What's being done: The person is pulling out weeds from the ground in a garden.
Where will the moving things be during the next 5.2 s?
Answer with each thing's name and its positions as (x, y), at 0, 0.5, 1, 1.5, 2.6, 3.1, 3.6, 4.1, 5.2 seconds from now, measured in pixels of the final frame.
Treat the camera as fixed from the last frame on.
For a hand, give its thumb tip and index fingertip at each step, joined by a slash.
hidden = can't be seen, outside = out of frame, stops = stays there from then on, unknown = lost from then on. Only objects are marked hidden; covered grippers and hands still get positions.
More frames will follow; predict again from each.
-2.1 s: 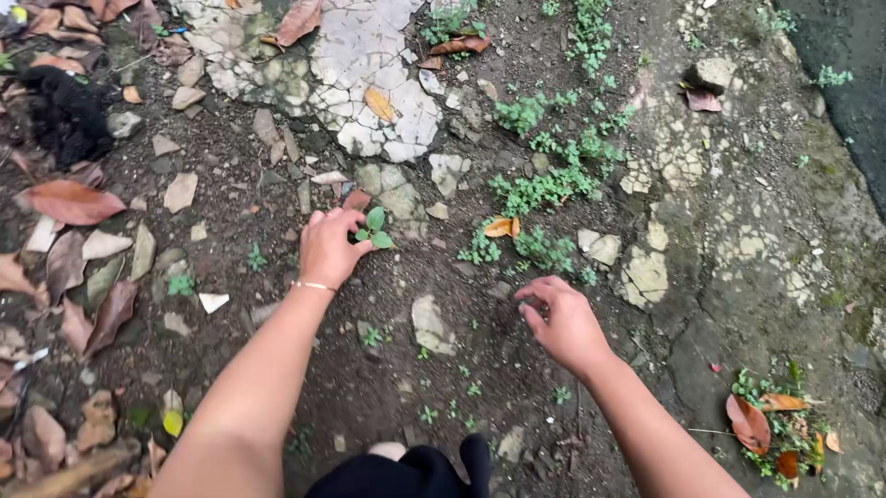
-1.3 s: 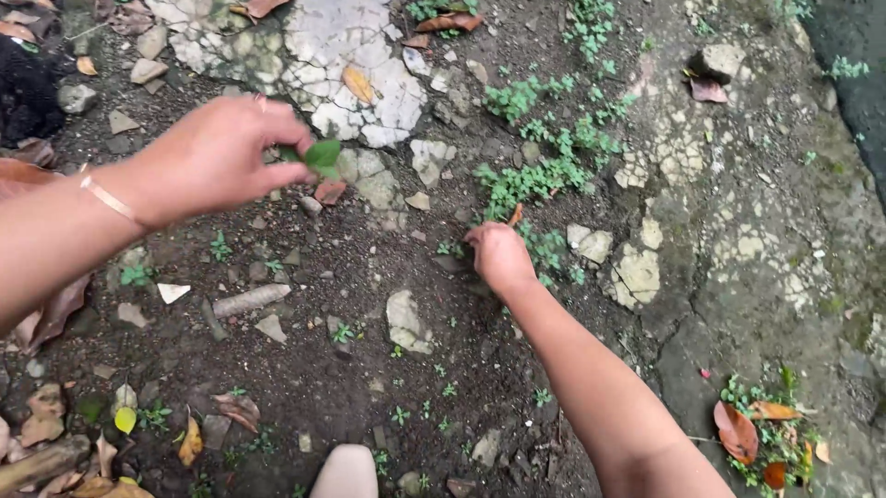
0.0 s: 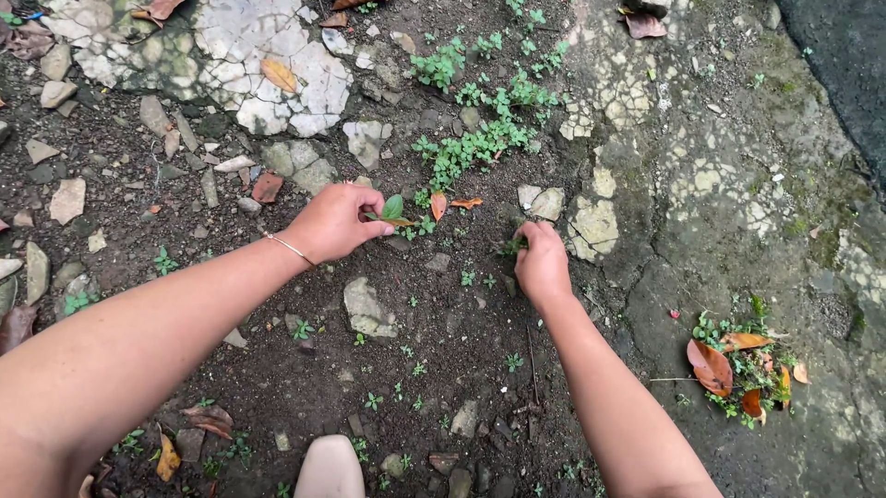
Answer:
broad-leaved green seedling: (392, 209) (463, 221) (723, 273) (697, 306) stops
small-leaved weed tuft: (515, 243) (495, 250) (735, 304) stops
small orange leaf: (438, 205) (438, 205) (438, 205) (438, 205) (426, 206) (420, 209) (414, 213) (408, 216) (408, 216)
left hand: (391, 232)/(378, 223) (459, 249)/(448, 232) (533, 261)/(540, 222) (380, 192)/(385, 179) (272, 243)/(278, 233) (258, 267)/(260, 260) (260, 276)/(261, 265) (276, 320)/(281, 296) (294, 338)/(290, 334)
right hand: (528, 249)/(524, 230) (482, 233)/(490, 230) (717, 290)/(734, 286) (497, 214)/(495, 171) (445, 211)/(442, 197) (405, 213)/(402, 215) (377, 249)/(369, 224) (455, 175)/(450, 171) (488, 249)/(489, 246)

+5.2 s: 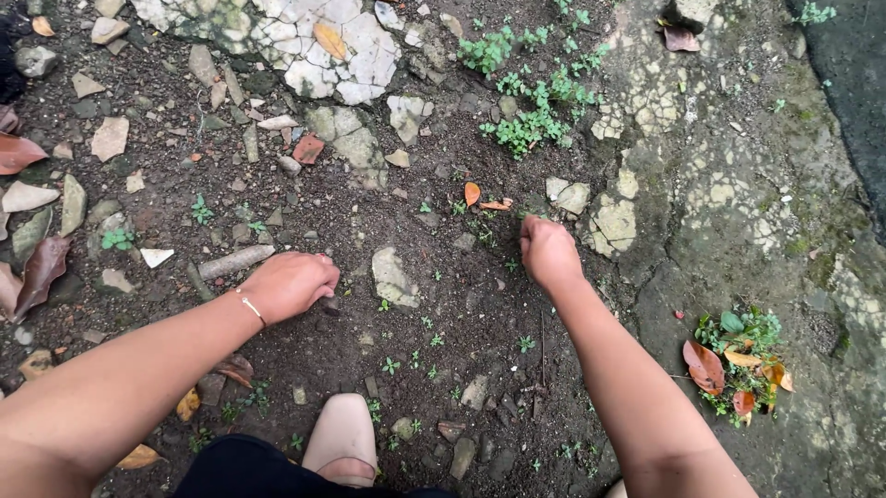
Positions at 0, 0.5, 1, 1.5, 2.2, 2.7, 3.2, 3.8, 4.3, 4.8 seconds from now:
bushy weed clump with roots: (527, 133) (527, 133) (527, 133) (506, 167) (535, 140) (609, 208) (727, 354) (744, 363) (759, 372) (759, 372)
small orange leaf: (472, 194) (472, 194) (472, 194) (472, 194) (472, 194) (472, 194) (472, 194) (472, 194) (475, 189) (488, 229)
left hand: (330, 294)/(325, 289) (381, 226)/(372, 219) (397, 227)/(393, 219) (402, 231)/(408, 222) (416, 214)/(418, 210) (490, 196)/(491, 187) (734, 358)/(730, 342) (479, 207)/(483, 176) (464, 198)/(458, 191) (468, 238)/(466, 231)
right hand: (528, 239)/(529, 236) (447, 222)/(454, 197) (496, 165)/(490, 157) (510, 167)/(504, 163) (538, 149)/(535, 152) (619, 217)/(622, 202) (728, 365)/(723, 349) (595, 264)/(586, 241) (520, 235)/(513, 229) (505, 271)/(490, 264)

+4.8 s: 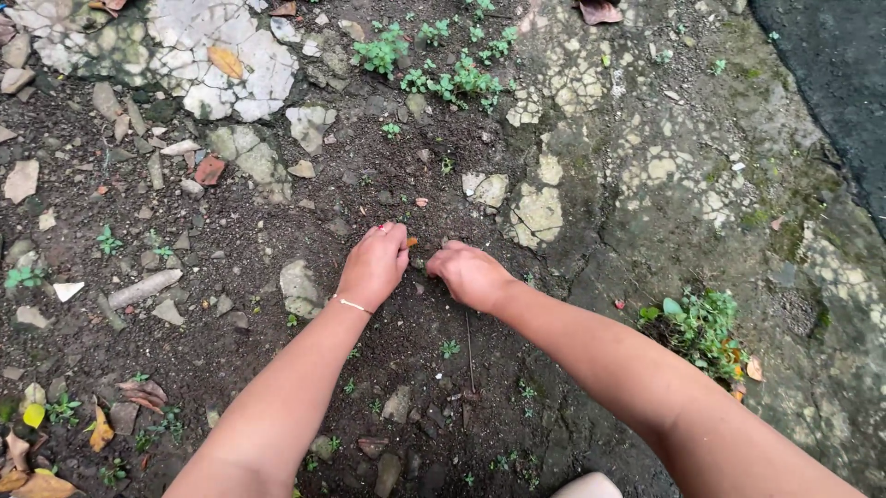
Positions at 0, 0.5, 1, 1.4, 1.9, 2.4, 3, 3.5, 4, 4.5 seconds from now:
small orange leaf: (411, 242) (525, 256) (586, 300) (631, 332) stops
left hand: (405, 253)/(400, 247) (538, 266)/(528, 260) (643, 323)/(634, 309) (480, 344)/(495, 338) (509, 330)/(507, 324) (626, 327)/(634, 312) (458, 371)/(460, 366) (596, 347)/(596, 339) (678, 339)/(667, 324) (604, 195)/(613, 191)
right hand: (451, 279)/(435, 274) (631, 285)/(626, 273) (693, 363)/(692, 365) (668, 391)/(651, 369) (550, 425)/(535, 411) (573, 416)/(554, 391) (631, 417)/(624, 393) (533, 490)/(513, 477) (572, 433)/(558, 413) (708, 324)/(698, 309)

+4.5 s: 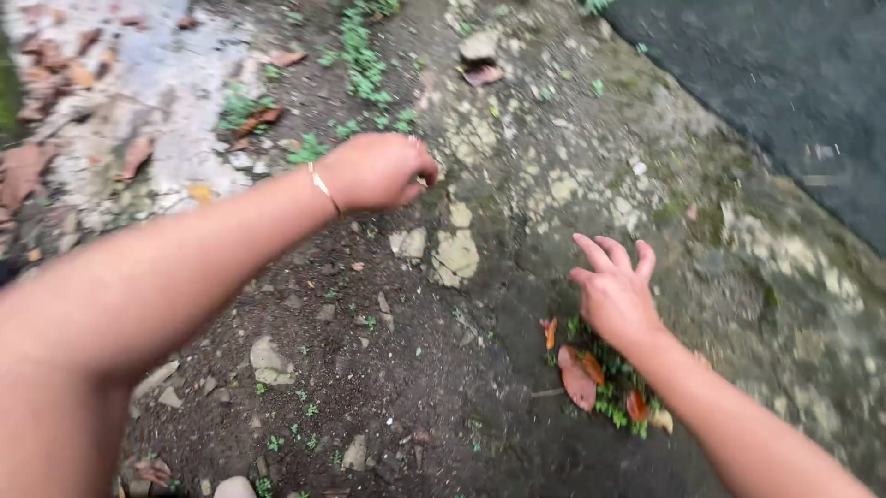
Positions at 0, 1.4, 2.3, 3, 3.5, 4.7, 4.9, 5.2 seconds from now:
leafy green weed clump: (309, 149) (345, 194) (226, 106) (245, 138) (281, 127) (681, 337) (672, 325) (672, 325)
curled brown leaf: (257, 120) (257, 120) (257, 120) (257, 120) (278, 111) (664, 298) (624, 298) (624, 298)
left hand: (414, 191)/(427, 186) (308, 181)/(318, 177) (220, 97)/(218, 89) (230, 129)/(223, 120) (252, 130)/(257, 117) (655, 322)/(673, 284) (589, 291)/(626, 267) (329, 127)/(342, 135)
right hand: (590, 290)/(576, 278) (335, 178)/(339, 175) (327, 136)/(326, 129) (341, 136)/(339, 132) (330, 127)/(330, 125) (692, 316)/(695, 299) (707, 302)/(697, 284) (601, 242)/(580, 209)

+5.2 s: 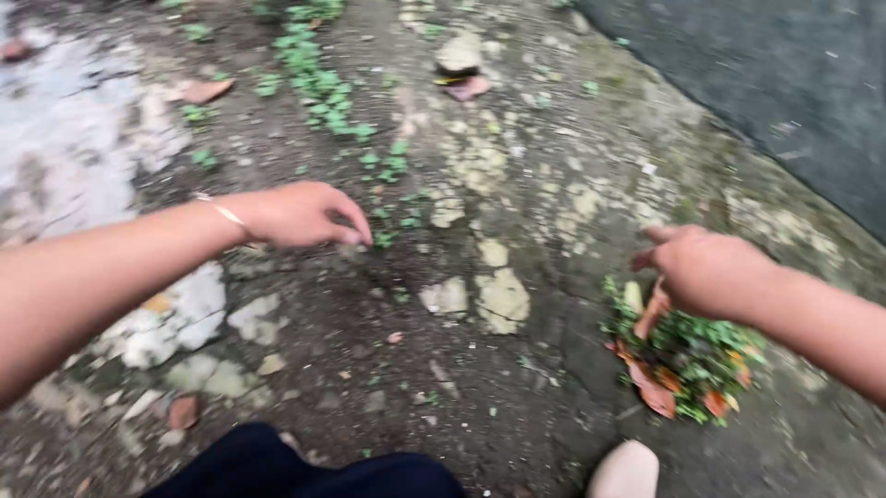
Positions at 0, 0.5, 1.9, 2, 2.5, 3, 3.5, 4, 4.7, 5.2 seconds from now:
small weed sprigs: hidden (339, 130) (339, 130) (339, 130) (303, 125) (248, 140) (277, 215) (290, 213) (350, 156) (661, 283)
small weed sprigs: (274, 178) (274, 178) (290, 130) (280, 109) (245, 81) (272, 121) (294, 172) (276, 209) (466, 164) (715, 278)
left hand: (356, 244)/(366, 243) (205, 265)/(203, 247) (294, 133)/(288, 125) (311, 129)/(303, 120) (302, 132)/(302, 124) (256, 148)/(252, 137) (281, 223)/(286, 211) (285, 218)/(291, 206) (361, 171)/(363, 157) (650, 311)/(662, 269)
right hand: (673, 307)/(632, 268) (356, 253)/(346, 236) (369, 159)/(365, 157) (368, 145)/(363, 139) (332, 125)/(320, 120) (350, 156)/(346, 150) (379, 224)/(370, 212) (363, 265)/(361, 260) (511, 207)/(514, 201) (698, 306)/(691, 278)

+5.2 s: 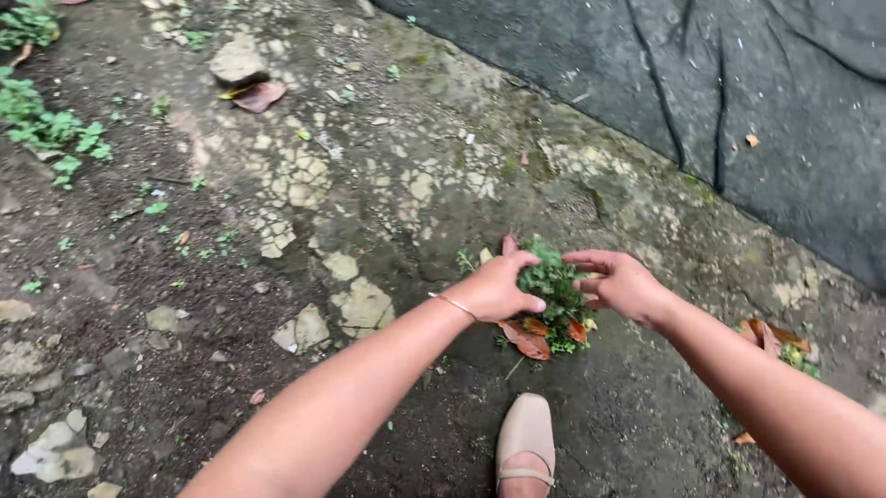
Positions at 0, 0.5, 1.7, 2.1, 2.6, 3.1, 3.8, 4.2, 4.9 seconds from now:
small green seedling: outside outside outside outside outside outside (161, 173) (240, 177) (260, 119)
grey stone chunk: (238, 61) (238, 61) (238, 61) (238, 61) (238, 61) (170, 147) outside outside outside
purplish and yellow dead leaves: (257, 95) (257, 95) (257, 95) (257, 95) (257, 95) (257, 95) (257, 95) (228, 141) (257, 70)
pale green weed tuft: (321, 32) (321, 32) (321, 32) (321, 32) (321, 32) (321, 32) (321, 32) (307, 44) (315, 121)
left hand: (539, 305)/(537, 261) (400, 277)/(402, 256) outside outside outside outside (154, 156)/(150, 151) (215, 169)/(215, 157) (243, 98)/(226, 73)
right hand: (576, 285)/(563, 261) (517, 241)/(524, 231) outside outside (70, 208)/(60, 205) (190, 171)/(163, 138) outside (321, 62)/(317, 46) (347, 119)/(348, 106)

